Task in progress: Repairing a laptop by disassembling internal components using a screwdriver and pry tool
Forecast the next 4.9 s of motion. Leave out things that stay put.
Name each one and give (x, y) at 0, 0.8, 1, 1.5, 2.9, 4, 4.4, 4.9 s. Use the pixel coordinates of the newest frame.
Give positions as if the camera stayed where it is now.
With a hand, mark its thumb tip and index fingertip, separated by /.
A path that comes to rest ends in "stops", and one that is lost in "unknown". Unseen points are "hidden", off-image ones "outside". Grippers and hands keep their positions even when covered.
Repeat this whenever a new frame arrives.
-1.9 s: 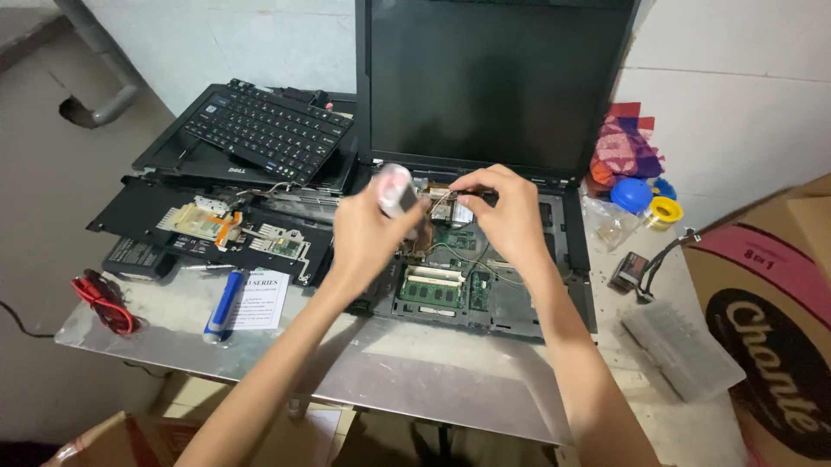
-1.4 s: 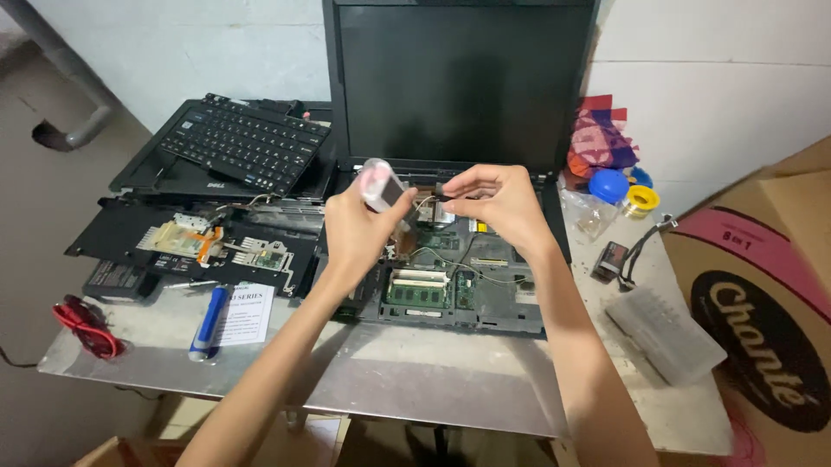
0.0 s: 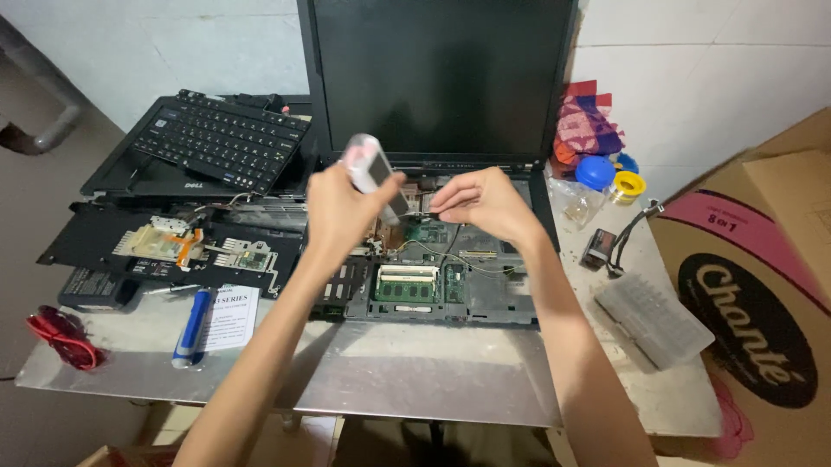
white and pink cleaning brush: (374, 174) (327, 167) (328, 177) (344, 164) (384, 134) (397, 131) (430, 132) (383, 137)
black ribbon cable connector: (430, 215) (413, 222) (409, 224) (399, 228) stops
left hand: (404, 177)/(374, 178) (364, 178)/(328, 172) (359, 188)/(328, 183) (381, 176)/(347, 159) (417, 146)/(383, 123) (423, 138)/(392, 127) (459, 146)/(429, 127) (411, 148)/(383, 139)
right hand: (440, 220)/(430, 200) (394, 225)/(384, 208) (387, 234)/(372, 222) (439, 205)/(420, 201) (465, 214)/(464, 213) (466, 213)/(464, 213) (468, 211)/(465, 212) (473, 211)/(469, 211)

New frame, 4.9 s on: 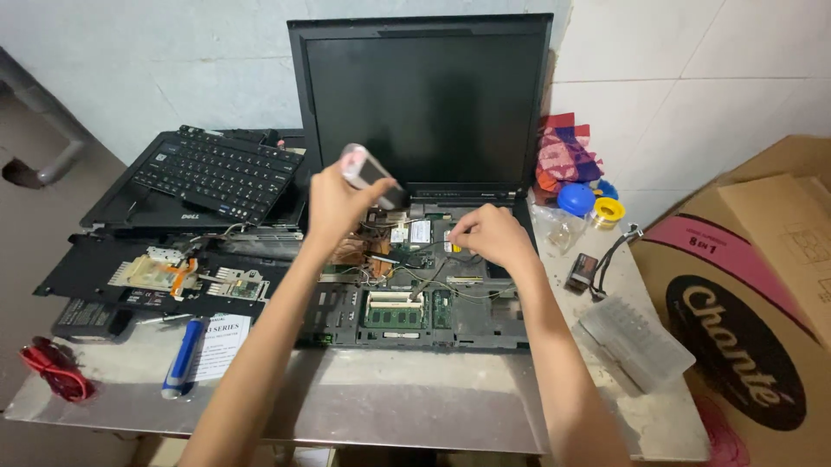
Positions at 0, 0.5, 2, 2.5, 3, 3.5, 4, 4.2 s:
white and pink cleaning brush: (370, 175) (393, 171) (449, 178) (519, 176) (524, 179) (552, 209) (546, 248) (527, 263)
left hand: (396, 185)/(370, 177) (415, 195)/(383, 161) (344, 159)/(356, 155) (349, 161)/(360, 158) (358, 164)/(367, 163) (363, 167)/(374, 166) (378, 177)/(382, 174) (384, 180)/(389, 184)
right hand: (458, 244)/(455, 244) (449, 220)/(451, 176) (450, 200)/(462, 175) (503, 184)/(537, 161) (502, 179)/(542, 166) (533, 211)/(566, 203) (529, 254)/(565, 235) (508, 273)/(542, 229)

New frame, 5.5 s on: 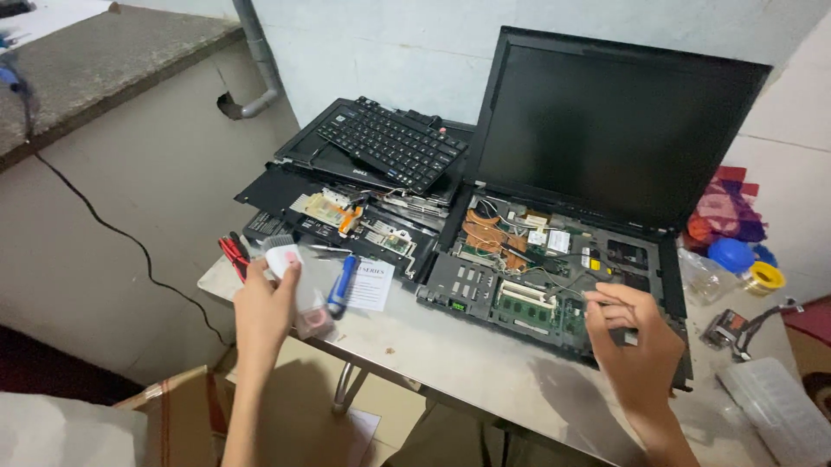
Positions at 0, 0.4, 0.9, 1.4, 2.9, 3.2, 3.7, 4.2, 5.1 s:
blue-handled screwdriver: (344, 280) (344, 280) (344, 280) (370, 299) (361, 370) (382, 385) (445, 390) (489, 364) (730, 415)
green-handled screwdriver: hidden hidden hidden hidden (399, 264) (474, 305) (522, 303) (592, 287) outside
left hand: (291, 267)/(271, 265) (293, 270)/(268, 241) (353, 264)/(333, 282) (377, 316)/(349, 333) (366, 391)/(353, 397) (389, 411)/(373, 406) (448, 412)/(431, 402) (483, 392)/(473, 368) (718, 429)/(717, 439)
right hand: (593, 308)/(609, 288) (588, 311)/(597, 293) (586, 313)/(592, 300) (585, 321)/(586, 308) (403, 243)/(403, 241) (464, 263)/(442, 260) (491, 284)/(486, 277) (572, 263)/(558, 261) (821, 452)/outside

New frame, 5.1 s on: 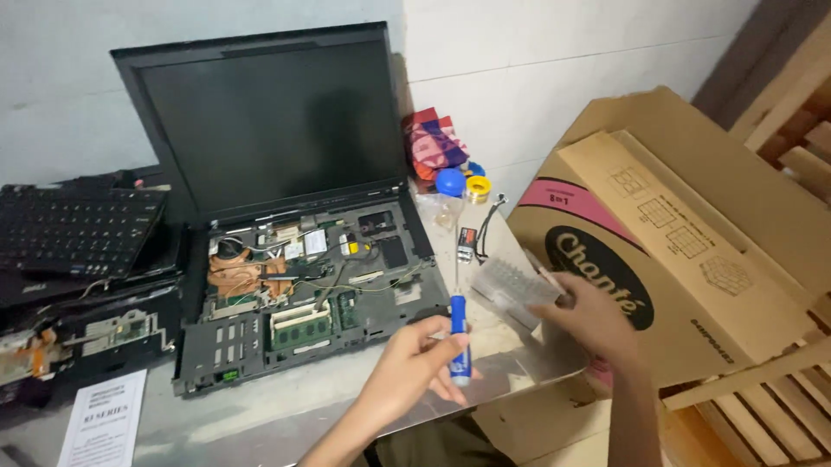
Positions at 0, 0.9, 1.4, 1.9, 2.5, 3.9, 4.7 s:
blue-handled screwdriver: (458, 330) (457, 331) (469, 332) (525, 337) hidden hidden (533, 321)
green-handled screwdriver: (556, 285) (565, 220) (525, 224) (573, 240) (551, 256) (589, 285) (261, 165)
translucent plastic case: (514, 291) (536, 219) (500, 215) stops
left hand: (461, 342)/(469, 346) (460, 342)/(470, 339) (471, 347)/(479, 349) (535, 346)/(522, 341) (572, 339)/(533, 286) (563, 332)/(582, 283) (229, 148)/(261, 161)
right hand: (536, 304)/(545, 281) (522, 250)/(558, 244) (492, 244)/(529, 234) (543, 246)/(551, 260) (529, 276)/(545, 256) (601, 235)/(586, 247) (367, 180)/(360, 179)

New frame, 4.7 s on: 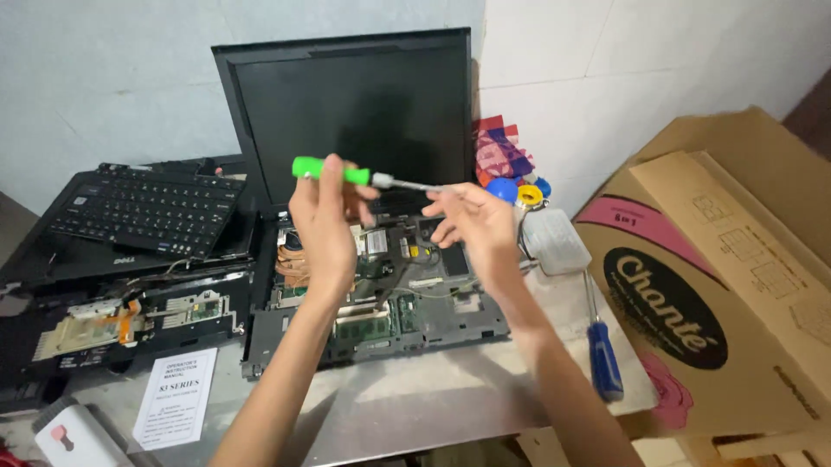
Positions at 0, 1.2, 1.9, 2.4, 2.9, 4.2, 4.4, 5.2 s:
green-handled screwdriver: (353, 176) (313, 193) (218, 197) (250, 204) (271, 214) (236, 218) (239, 220) (230, 222)
black ribbon cable connector: (347, 270) (347, 270) (347, 270) (357, 273) (351, 263) (363, 260) (364, 261) (373, 262)
left hand: (328, 160)/(353, 172) (276, 175)/(301, 184) (206, 174)/(227, 193) (260, 201)/(260, 209) (272, 204)/(280, 209) (218, 204)/(244, 219) (225, 202)/(247, 219) (218, 203)/(241, 223)
right hand: (444, 196)/(435, 194) (424, 207)/(420, 214) (421, 203)/(430, 227) (376, 276)/(372, 269) (371, 273)/(374, 267) (392, 252)/(380, 250) (393, 254)/(380, 251) (406, 255)/(390, 250)

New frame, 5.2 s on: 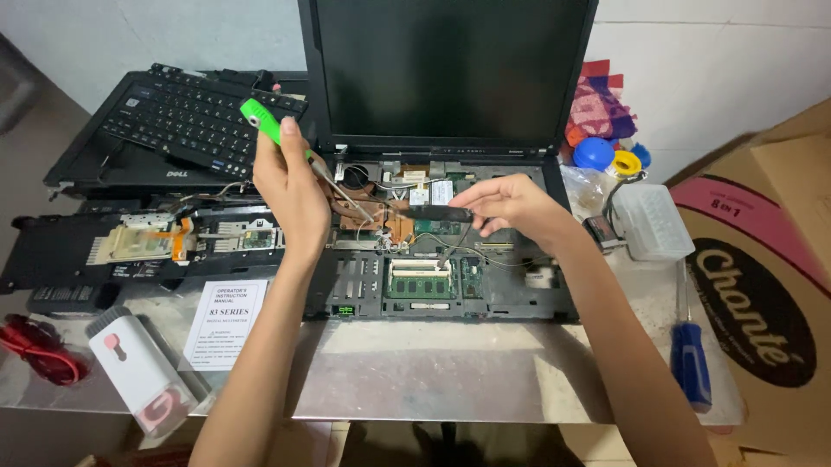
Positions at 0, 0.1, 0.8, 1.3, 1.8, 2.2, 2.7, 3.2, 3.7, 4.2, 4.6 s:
green-handled screwdriver: (296, 147) (294, 147) (310, 127) (265, 119) (293, 123) (317, 132) (306, 141) (310, 140) stops
left hand: (286, 122)/(307, 149) (277, 123)/(303, 148) (328, 125)/(327, 130) (282, 116)/(293, 132) (303, 123)/(318, 150) (333, 136)/(336, 152) (324, 144)/(325, 173) (327, 147)/(328, 181) (324, 152)/(324, 175) (327, 154)/(325, 163) (330, 157)/(338, 190)
right hand: (477, 211)/(457, 203) (482, 217)/(458, 213) (416, 221)/(406, 206) (367, 226)/(359, 215) (351, 206)/(357, 196) (324, 110)/(309, 97) (293, 124)/(284, 103) (302, 118)/(282, 104) (299, 130)/(299, 112) (312, 128)/(287, 113) (305, 134)/(304, 115)

